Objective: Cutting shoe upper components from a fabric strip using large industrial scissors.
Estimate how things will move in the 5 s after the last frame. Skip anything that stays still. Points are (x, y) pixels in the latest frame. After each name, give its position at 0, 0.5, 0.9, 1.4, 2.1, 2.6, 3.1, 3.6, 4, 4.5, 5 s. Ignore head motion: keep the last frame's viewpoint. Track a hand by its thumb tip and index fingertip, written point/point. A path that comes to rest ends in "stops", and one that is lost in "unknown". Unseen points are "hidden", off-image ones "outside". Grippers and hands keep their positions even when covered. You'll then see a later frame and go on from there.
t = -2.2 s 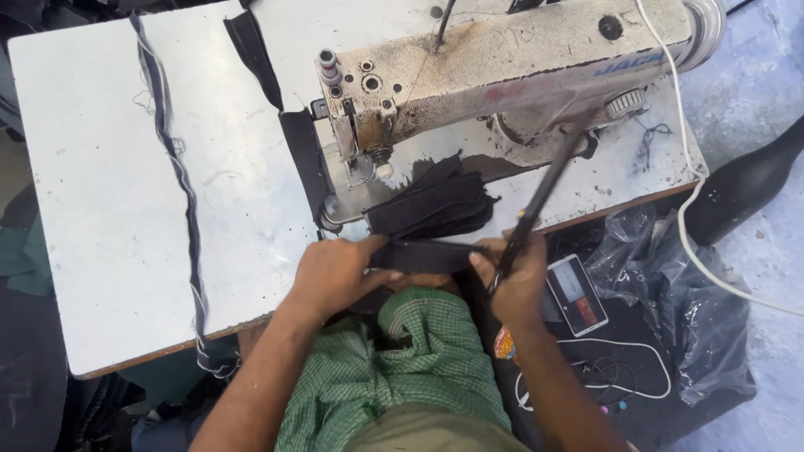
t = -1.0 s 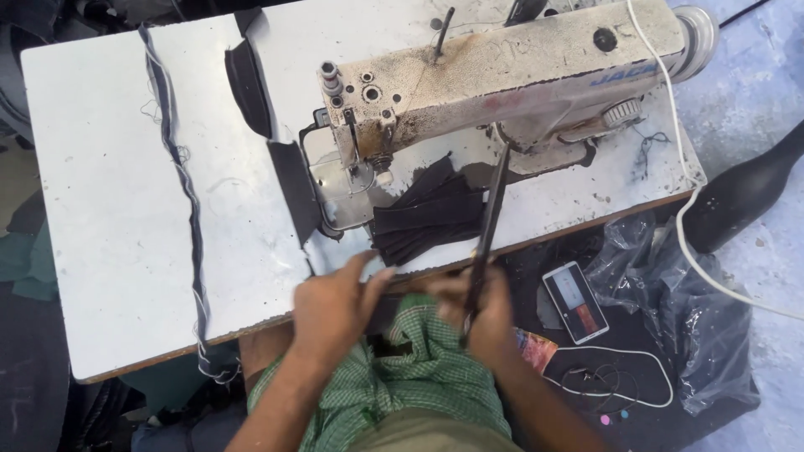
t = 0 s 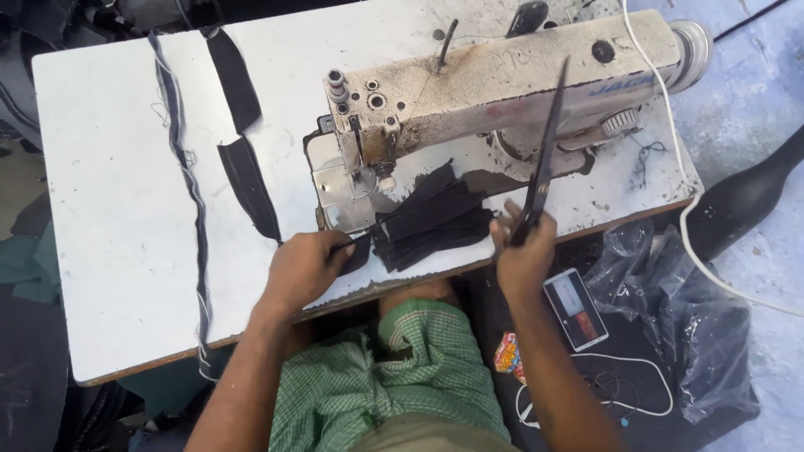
large black tailor's scissors: (541, 173) (426, 309) (417, 296) (549, 156) (428, 319) (421, 305) (412, 232) (558, 168) (518, 179) (418, 315) (407, 281)
strip of linked black fabric pieces: (251, 188) (253, 191) (275, 218) (253, 204) (266, 193) (270, 197) (299, 190) (259, 207) (265, 177) (269, 178) (271, 203)
left hand: (350, 249)/(343, 247) (349, 251)/(345, 247) (372, 311)/(369, 315) (332, 298)/(325, 294) (343, 251)/(337, 252) (339, 259)/(335, 261) (355, 314)/(362, 278) (342, 310)/(337, 303) (352, 241)/(347, 238) (349, 243)/(344, 243) (358, 302)/(349, 303)
right hand: (496, 225)/(529, 210) (456, 369)/(436, 348) (413, 356)/(421, 315) (486, 235)/(515, 210) (466, 387)/(440, 362) (434, 370)/(431, 346) (395, 309)/(406, 273) (490, 243)/(520, 216) (479, 237)/(510, 217) (450, 374)/(426, 353) (414, 354)/(419, 316)

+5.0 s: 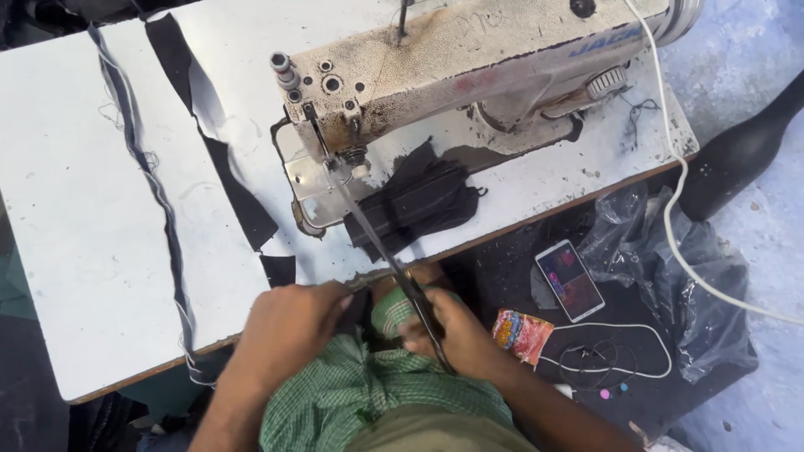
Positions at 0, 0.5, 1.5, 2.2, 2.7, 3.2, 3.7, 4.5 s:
large black tailor's scissors: (397, 271) (400, 229) (495, 153) (379, 194) (385, 197) (409, 266) (415, 308) (422, 224)
strip of linked black fabric pieces: (244, 201) (250, 196) (230, 159) (229, 159) (230, 159) (252, 161) (250, 168) (265, 214)
left hand: (343, 299)/(335, 300) (315, 278)/(302, 259) (366, 224)/(353, 236) (359, 229)/(336, 238) (330, 256)/(315, 257) (341, 252)/(332, 252) (337, 251)/(329, 254) (326, 320)/(308, 304)
right hand: (407, 345)/(411, 305) (387, 318)/(396, 277) (461, 205)/(494, 183) (411, 223)/(430, 194) (414, 223)/(433, 198) (427, 334)/(427, 287) (453, 373)/(428, 346) (404, 309)/(415, 269)

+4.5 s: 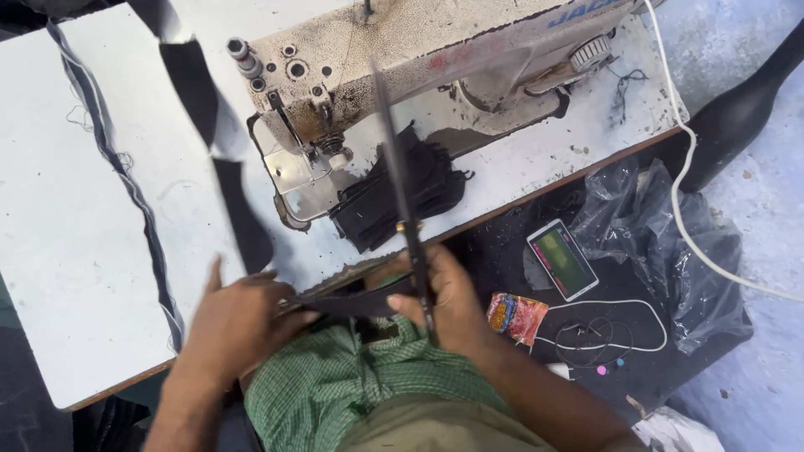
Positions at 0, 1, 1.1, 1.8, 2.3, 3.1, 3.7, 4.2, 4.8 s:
large black tailor's scissors: (404, 213) (488, 132) (456, 195) (385, 269) (387, 233) (519, 116) (440, 239) (391, 283) (385, 286)
strip of linked black fabric pieces: (241, 213) (220, 163) (220, 164) (221, 186) (264, 191) (252, 162) (256, 152) (256, 152) (253, 158)
left hand: (312, 318)/(294, 302) (298, 242)/(291, 248) (298, 241)/(295, 244) (316, 307)/(314, 304) (369, 329)/(374, 305) (298, 301)/(302, 298) (303, 238)/(301, 234) (304, 241)/(301, 244) (294, 245)/(291, 249)
right hand: (391, 301)/(401, 261) (453, 200)/(485, 177) (446, 266)/(463, 237) (401, 337)/(401, 295) (383, 311)/(395, 267) (468, 195)/(499, 161) (448, 306)/(445, 272) (425, 342)/(407, 322) (423, 342)/(404, 328)

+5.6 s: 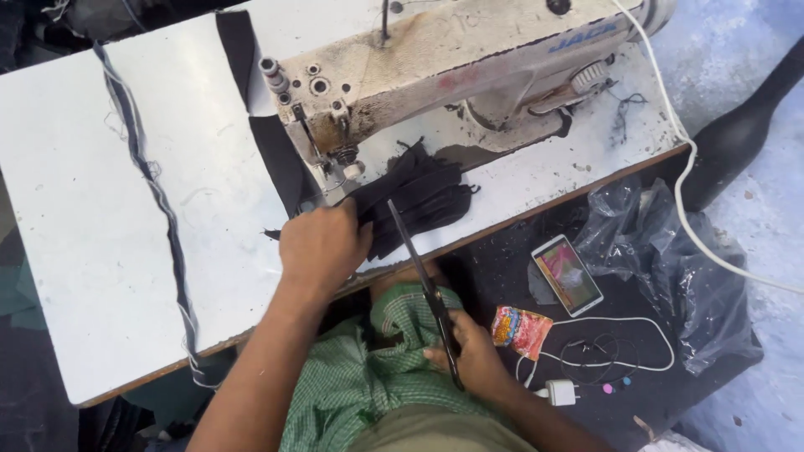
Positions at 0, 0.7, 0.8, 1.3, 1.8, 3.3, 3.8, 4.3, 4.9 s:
large black tailor's scissors: (427, 289) (438, 274) (429, 274) (374, 264) (381, 250) (490, 146) (408, 312) (393, 266) (503, 202)
strip of linked black fabric pieces: (279, 163) (280, 162) (284, 165) (303, 216) (285, 221) (275, 174) (276, 173) (270, 180) (248, 190)
left hand: (369, 225)/(346, 216) (363, 230)/(367, 206) (371, 237)/(369, 210) (365, 327)/(337, 337) (307, 322)/(322, 290) (318, 245)/(313, 246) (316, 244)/(315, 246) (341, 321)/(354, 297) (296, 298)/(305, 278)
right hand: (426, 354)/(435, 317) (426, 336)/(436, 307) (422, 336)/(428, 306) (374, 349)/(380, 297) (386, 319)/(404, 270) (457, 207)/(490, 183) (445, 371)/(421, 347) (396, 348)/(402, 302) (457, 284)/(477, 241)

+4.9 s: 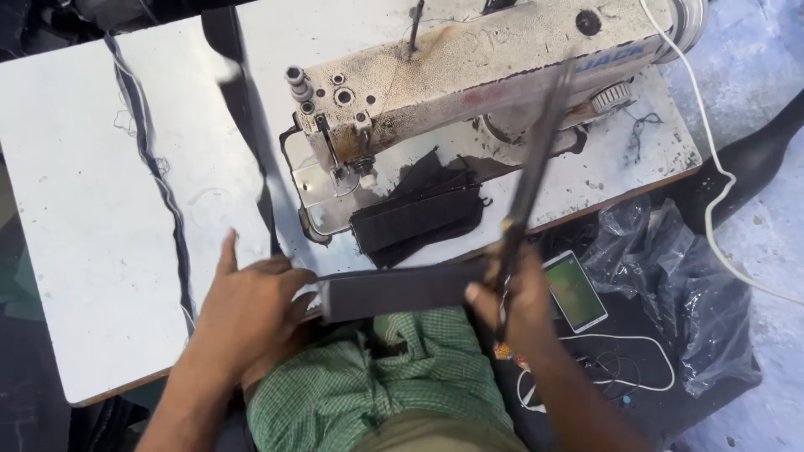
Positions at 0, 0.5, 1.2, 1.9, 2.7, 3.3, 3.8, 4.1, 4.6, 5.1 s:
large black tailor's scissors: (519, 213) (519, 152) (416, 310) (488, 222) (406, 192) (427, 304) (418, 301) (428, 265) (563, 147) (456, 276)
strip of linked black fabric pieces: (264, 188) (244, 166) (251, 171) (261, 194) (204, 173) (212, 187) (212, 190) (264, 183) (250, 175) (245, 168)
left hand: (306, 300)/(315, 280) (329, 245)/(322, 244) (331, 244)/(327, 240) (356, 325)/(330, 323) (349, 240)/(331, 237) (326, 253)/(323, 252) (324, 254)/(322, 254) (354, 299)/(341, 304) (325, 298)/(314, 292) (325, 241)/(322, 238)
right hand: (468, 294)/(489, 251) (473, 198)/(509, 185) (450, 376)/(426, 349) (441, 307)/(458, 265) (428, 222)/(448, 189) (458, 370)/(439, 343) (447, 356)/(432, 345) (416, 334)/(427, 296) (485, 221)/(518, 195) (475, 332)/(463, 319)

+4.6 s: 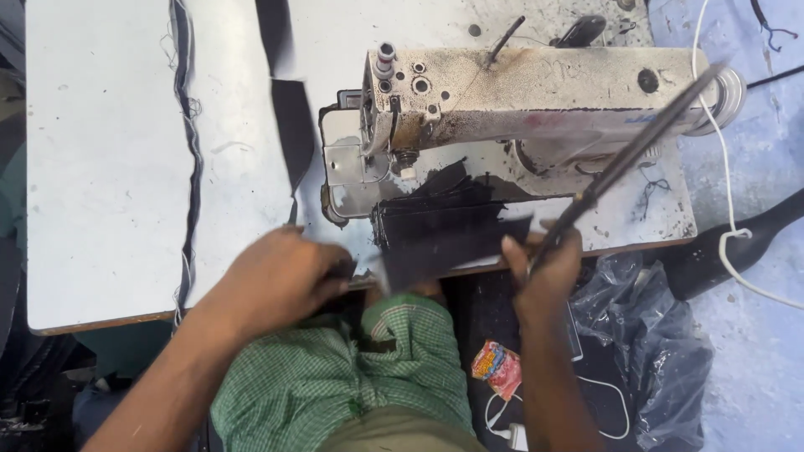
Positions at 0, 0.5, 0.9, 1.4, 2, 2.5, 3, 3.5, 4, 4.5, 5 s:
large black tailor's scissors: (597, 188) (464, 288) (415, 303) (527, 236) (539, 235) (415, 295) (521, 236) (566, 179) (410, 314) (414, 302) (512, 248)
strip of linked black fabric pieces: (294, 144) (291, 137) (288, 137) (312, 195) (264, 137) (267, 138) (311, 167) (289, 133) (290, 130) (280, 148) (275, 163)
left hand: (345, 283)/(333, 275) (353, 227)/(349, 223) (350, 236)/(344, 235) (365, 321)/(339, 309) (340, 228)/(336, 226) (338, 235)/(336, 231) (357, 323)/(340, 313) (351, 231)/(342, 232) (349, 227)/(345, 232) (348, 278)/(341, 285) (322, 310)/(293, 299)
right hand: (506, 242)/(542, 224) (475, 346)/(461, 332) (435, 364)/(417, 349) (459, 301)/(486, 268) (498, 278)/(515, 268) (430, 360)/(416, 341) (461, 307)/(485, 273) (508, 229)/(542, 217) (445, 386)/(415, 362) (413, 376)/(416, 338) (461, 325)/(486, 276)

